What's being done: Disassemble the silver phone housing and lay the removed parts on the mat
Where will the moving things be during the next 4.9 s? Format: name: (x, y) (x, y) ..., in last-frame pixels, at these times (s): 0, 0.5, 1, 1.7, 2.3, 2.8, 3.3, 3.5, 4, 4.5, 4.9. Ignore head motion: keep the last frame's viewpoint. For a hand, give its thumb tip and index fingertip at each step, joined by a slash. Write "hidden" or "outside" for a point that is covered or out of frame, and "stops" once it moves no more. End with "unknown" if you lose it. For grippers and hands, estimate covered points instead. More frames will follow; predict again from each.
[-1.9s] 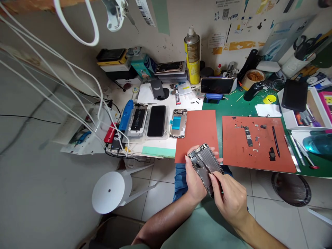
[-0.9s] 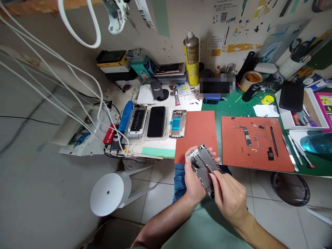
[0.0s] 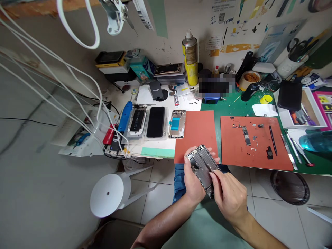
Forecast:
silver phone housing: (204, 169) (204, 170) (204, 171) (201, 183) (202, 193) (208, 200) (210, 200) (210, 201) stops
thin metal pry tool: (211, 172) (211, 172) (212, 172) (260, 165) (262, 152) (274, 177) (270, 187) (270, 188) (265, 188) (257, 160) (264, 164)
black flex cable with metal bracket: (194, 164) (194, 165) (195, 165) (190, 168) (193, 176) (198, 180) (201, 183) (201, 184) (202, 182) stops
left hand: (186, 155)/(196, 150) (186, 156)/(197, 150) (186, 155)/(197, 150) (186, 155)/(199, 154) (187, 159)/(209, 159) (195, 161)/(218, 161) (195, 163)/(221, 160) (196, 164)/(221, 161) (196, 164)/(218, 161) (197, 164)/(221, 163) (197, 163)/(223, 162)
right hand: (214, 176)/(210, 174) (215, 178)/(212, 174) (216, 177)/(212, 174) (253, 174)/(247, 154) (259, 150)/(255, 152) (245, 172)/(246, 170) (246, 180)/(250, 179) (243, 180)/(247, 179) (235, 179)/(239, 175) (239, 163)/(240, 165) (243, 164)/(242, 165)

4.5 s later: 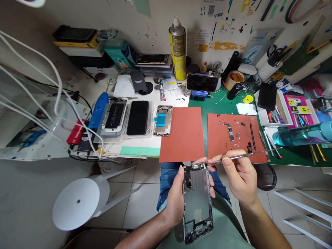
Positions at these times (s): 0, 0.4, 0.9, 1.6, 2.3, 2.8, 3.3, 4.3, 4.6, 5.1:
thin metal pry tool: (241, 156) (247, 159) (248, 162) (249, 166) (245, 163) (245, 164) (244, 164) (243, 164) (244, 163) (255, 169)
right hand: (225, 160)/(225, 162) (228, 161)/(227, 162) (227, 164)/(226, 164) (231, 165)/(231, 166) (224, 165)/(224, 165) (223, 164)/(223, 167) (222, 166)/(221, 165) (220, 164)/(220, 164) (221, 166)/(222, 166) (249, 170)/(244, 170)

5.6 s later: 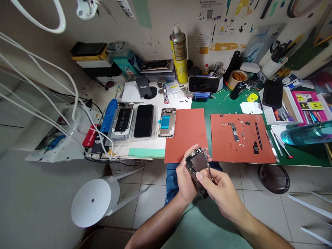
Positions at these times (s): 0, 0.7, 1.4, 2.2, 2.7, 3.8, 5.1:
silver phone housing: (199, 171) (200, 170) (199, 173) (185, 183) (181, 186) (201, 192) (202, 201)
thin metal pry tool: (209, 168) (208, 162) (212, 168) (215, 134) (214, 137) (244, 196) (228, 165)
black flex cable with metal bracket: (191, 166) (192, 166) (198, 165) (209, 127) (206, 130) (209, 130) (209, 130)
left hand: (185, 157)/(197, 146) (186, 160)/(193, 148) (182, 155)/(195, 148) (170, 156)/(185, 152) (168, 156)/(186, 154) (174, 150)/(192, 146) (188, 161)/(206, 160)
right hand: (198, 172)/(206, 186) (195, 167)/(200, 179) (200, 173)/(201, 180) (227, 126)/(218, 128) (226, 128)/(215, 129) (229, 209)/(221, 221) (213, 170)/(210, 169)

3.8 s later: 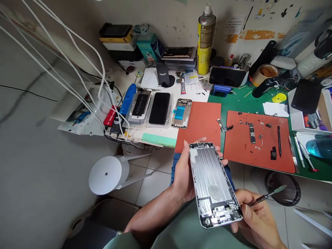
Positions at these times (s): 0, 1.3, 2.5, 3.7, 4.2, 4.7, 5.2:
silver phone housing: (213, 185) (214, 195) (213, 199) (214, 197) (216, 195) stops
thin metal pry tool: (261, 199) (244, 164) (242, 162) (232, 148) (230, 149) (233, 149) (234, 149)
left hand: (189, 140)/(207, 139) (203, 153)/(221, 155) (204, 154)/(220, 154) (198, 146)/(211, 148) (199, 144)/(211, 148) (201, 146)/(211, 147) (202, 146)/(211, 147)
right hand: (243, 208)/(230, 218) (227, 166)/(223, 165) (226, 166)/(223, 165) (223, 152)/(224, 164) (219, 155)/(218, 158) (221, 155)/(219, 159) (221, 155)/(220, 160)

